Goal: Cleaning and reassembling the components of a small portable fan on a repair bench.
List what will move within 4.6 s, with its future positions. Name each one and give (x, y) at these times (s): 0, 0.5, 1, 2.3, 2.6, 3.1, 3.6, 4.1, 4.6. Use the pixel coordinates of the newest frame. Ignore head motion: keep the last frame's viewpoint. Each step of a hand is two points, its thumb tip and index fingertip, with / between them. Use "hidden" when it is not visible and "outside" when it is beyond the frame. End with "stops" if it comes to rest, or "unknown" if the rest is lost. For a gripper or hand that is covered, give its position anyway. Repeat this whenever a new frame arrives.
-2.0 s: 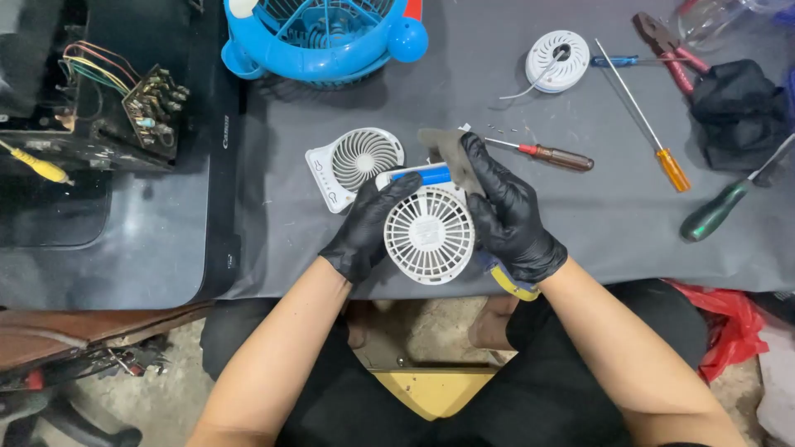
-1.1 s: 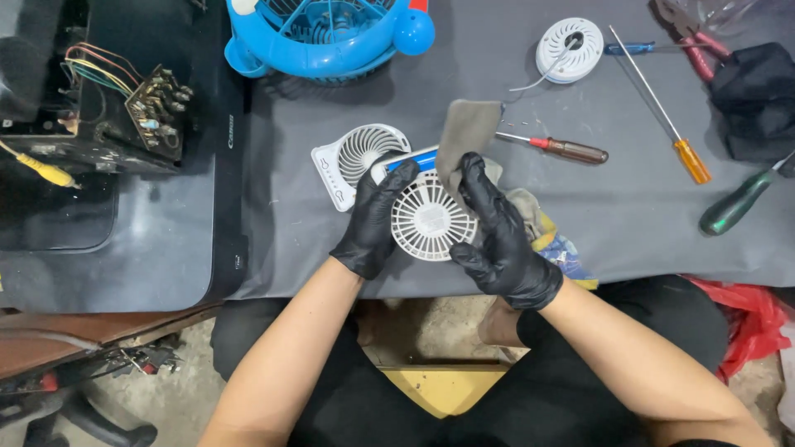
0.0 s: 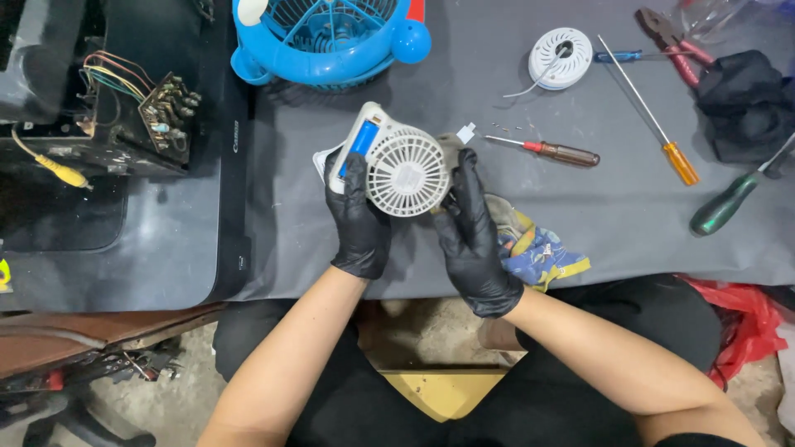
white portable fan body with blue battery: (394, 165) (444, 205) (433, 203) (429, 156) (434, 161) (402, 153) (404, 172) (344, 147) (438, 190)
gray rag with blue and yellow trim: (504, 221) (504, 242) (499, 235) (470, 186) (478, 191) (499, 192) (485, 198) (597, 168) (521, 197)
left hand: (352, 152)/(354, 144) (411, 168)/(423, 147) (393, 162)/(410, 146) (392, 163)/(393, 142) (394, 159)/(396, 138) (359, 141)/(370, 120) (350, 167)/(344, 140) (284, 159)/(290, 124) (381, 159)/(391, 146)
right hand: (443, 210)/(470, 155) (487, 186)/(484, 145) (473, 171)/(469, 156) (444, 206)/(467, 138) (473, 177)/(493, 122) (526, 132)/(535, 119) (482, 167)/(489, 137) (730, 99)/(730, 63) (528, 144)/(547, 99)

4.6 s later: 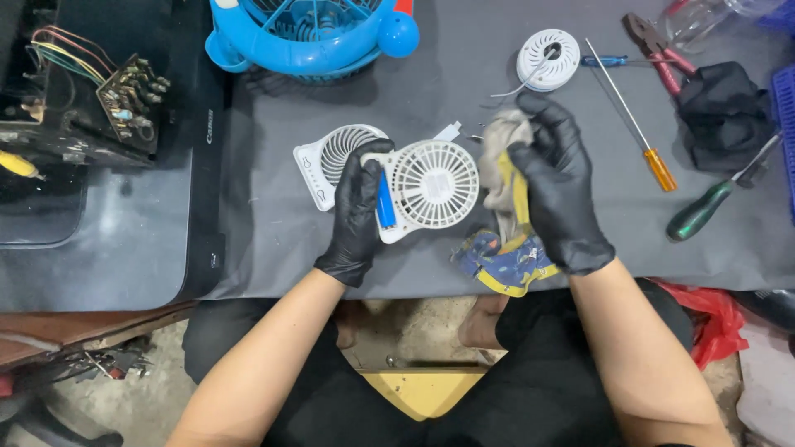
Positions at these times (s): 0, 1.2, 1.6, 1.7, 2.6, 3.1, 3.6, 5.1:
white portable fan body with blue battery: (422, 189) (433, 203) (432, 205) (431, 205) (440, 216) (441, 208) (430, 204) (461, 196)
gray rag with blue and yellow trim: (506, 199) (505, 227) (506, 228) (511, 222) (494, 261) (492, 255) (517, 227) (458, 252)
left hand: (364, 155)/(375, 140) (400, 180)/(410, 167) (392, 179)/(403, 170) (392, 174)/(404, 166) (420, 192)/(417, 147) (411, 177)/(420, 146) (390, 162)/(417, 162) (467, 250)/(463, 147)
right hand: (515, 145)/(536, 100) (413, 207)/(405, 205) (412, 213)/(405, 208) (425, 199)/(420, 194) (454, 154)/(447, 140) (460, 152)/(448, 145) (431, 185)/(422, 185) (428, 214)/(446, 227)

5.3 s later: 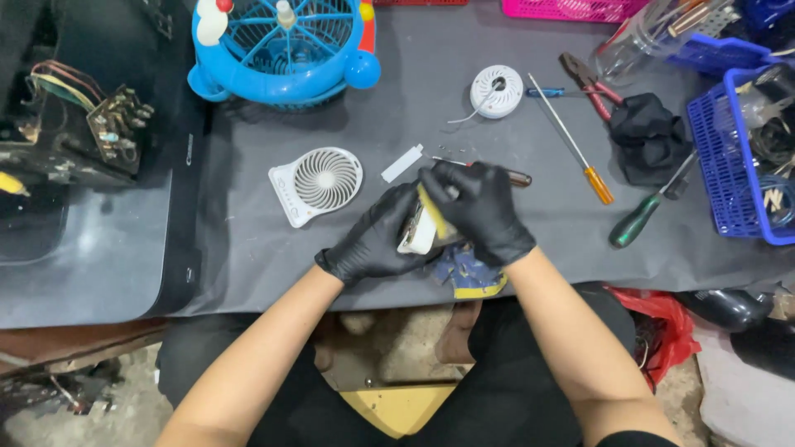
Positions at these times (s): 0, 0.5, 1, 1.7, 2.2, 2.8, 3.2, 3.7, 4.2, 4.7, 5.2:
white portable fan body with blue battery: (420, 227) (411, 210) (395, 203) (381, 191) (386, 167) (380, 192) (379, 193) (381, 208) (347, 184) (348, 179) (362, 193)
gray rag with blue and yellow trim: (457, 242) (483, 206) (471, 202) (467, 238) (437, 223) (448, 203) (419, 201) (439, 212) (509, 194) (496, 178) (496, 178)
left hand: (437, 258)/(435, 178) (418, 234)/(420, 186) (392, 184)/(401, 182) (377, 181)/(385, 172) (348, 190)/(357, 122) (348, 176)/(388, 164) (349, 163)/(392, 162) (333, 162)/(396, 158) (309, 173)/(338, 145) (302, 153)/(335, 144) (316, 152)/(355, 143)
right hand: (424, 171)/(433, 180) (519, 119)/(502, 137) (466, 129)/(457, 133) (434, 195)/(440, 205) (400, 226)/(407, 205) (465, 152)/(477, 136) (405, 197)/(405, 195) (431, 181)/(434, 194) (642, 139)/(626, 168) (485, 136)/(484, 140) (412, 176)/(412, 170)

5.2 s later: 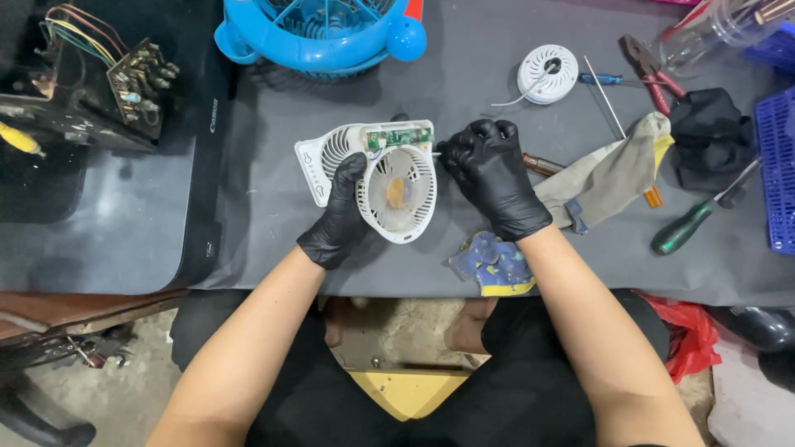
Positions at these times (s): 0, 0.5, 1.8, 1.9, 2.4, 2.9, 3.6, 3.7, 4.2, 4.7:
white portable fan body with blue battery: (396, 180) (411, 198) (420, 193) (428, 204) (428, 195) (419, 202) (429, 209) stops
gray rag with blue and yellow trim: (584, 190) (584, 190) (584, 190) (584, 190) (584, 190) (584, 190) (584, 190) (584, 190) (583, 194) (603, 167)
white plastic battery cover: (437, 154) (497, 129) (445, 150) (445, 150) (445, 150) (445, 150) (440, 148) (437, 161) (402, 137) (436, 174)
left hand: (351, 131)/(394, 125) (386, 143)/(428, 143) (410, 173)/(409, 145) (413, 186)/(419, 165) (449, 220)/(411, 143) (424, 236)/(437, 166) (425, 183)/(427, 162) (432, 183)/(434, 166) (404, 167)/(403, 135) (430, 179)/(457, 172)
right hand: (448, 164)/(449, 158) (507, 131)/(507, 131) (504, 140)/(505, 130) (505, 140)/(506, 130) (512, 121)/(511, 126) (509, 125)/(505, 117) (455, 171)/(451, 168) (441, 191)/(441, 185) (625, 155)/(689, 98) (790, 101)/(781, 101)

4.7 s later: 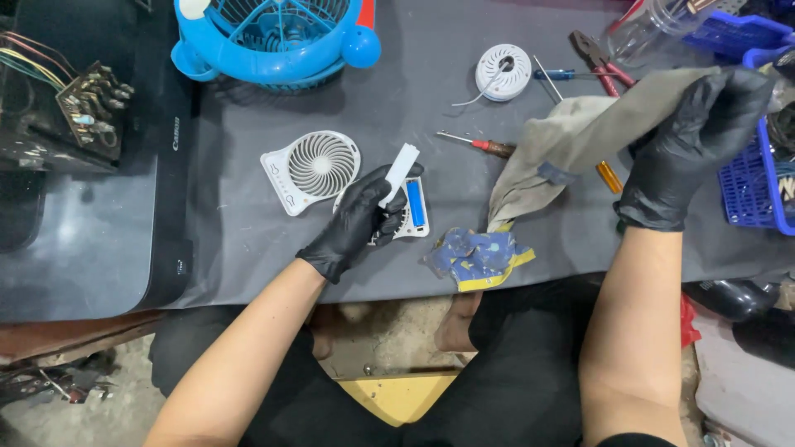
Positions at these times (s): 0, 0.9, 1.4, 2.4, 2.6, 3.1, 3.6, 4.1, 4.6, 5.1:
white portable fan body with blue battery: (391, 209) (391, 209) (391, 209) (391, 209) (391, 209) (389, 199) (395, 198) (400, 195) (393, 195) (381, 198)
gray rag with blue and yellow trim: (553, 155) (490, 222) (492, 213) (576, 207) (604, 198) stops
white plastic battery cover: (399, 174) (410, 164) (409, 165) (378, 141) (397, 156) (483, 162) (494, 154) (527, 139) (465, 158) (427, 190)
screwdriver with red and brown handle: (491, 147) (491, 147) (491, 147) (491, 147) (491, 147) (491, 147) (501, 132) (530, 126) (526, 136) (526, 136)
left hand: (393, 179)/(421, 171) (390, 186)/(402, 165) (392, 196)/(377, 149) (373, 173)/(360, 130) (387, 182)/(371, 140) (395, 237)/(385, 145) (384, 245)/(394, 164) (396, 233)/(399, 159) (382, 240)/(385, 152) (378, 237)/(377, 148)
right hand: (716, 82)/(710, 82) (448, 160)/(423, 133) (394, 199)/(388, 181) (593, 113)/(631, 81) (436, 165)/(435, 132) (493, 167)/(493, 155) (501, 162)/(499, 153) (542, 141)/(536, 136) (468, 171)/(480, 115) (425, 207)/(423, 157)

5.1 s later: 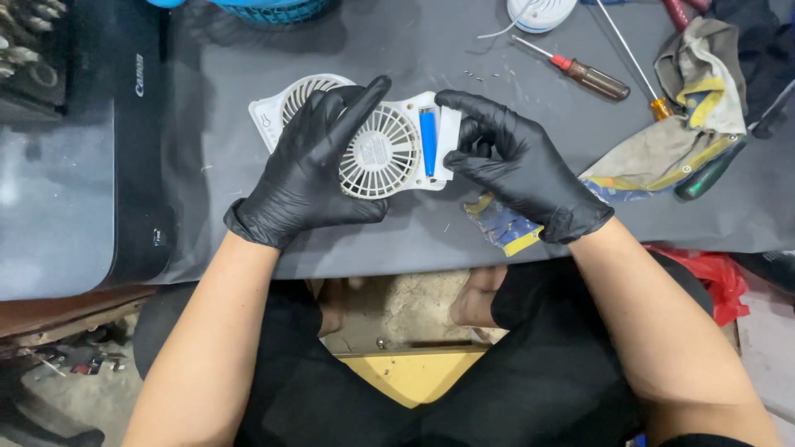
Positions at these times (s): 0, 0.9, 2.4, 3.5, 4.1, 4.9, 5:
white portable fan body with blue battery: (389, 148) (402, 164) (397, 193) (419, 193) (425, 191) (410, 176) (409, 179)
white plastic battery cover: (447, 140) (450, 151) (432, 153) (448, 152) (447, 148) (413, 132) (411, 134)
left hand: (387, 202)/(381, 84) (414, 207)/(398, 103) (411, 156)/(406, 129) (411, 151)/(412, 131) (405, 149)/(416, 129) (393, 129)/(388, 121) (399, 134)/(392, 122)
right hand: (443, 163)/(441, 97) (444, 163)/(436, 104) (420, 156)/(431, 138) (430, 154)/(441, 139) (430, 155)/(436, 134) (439, 132)/(438, 117) (436, 136)/(436, 120)

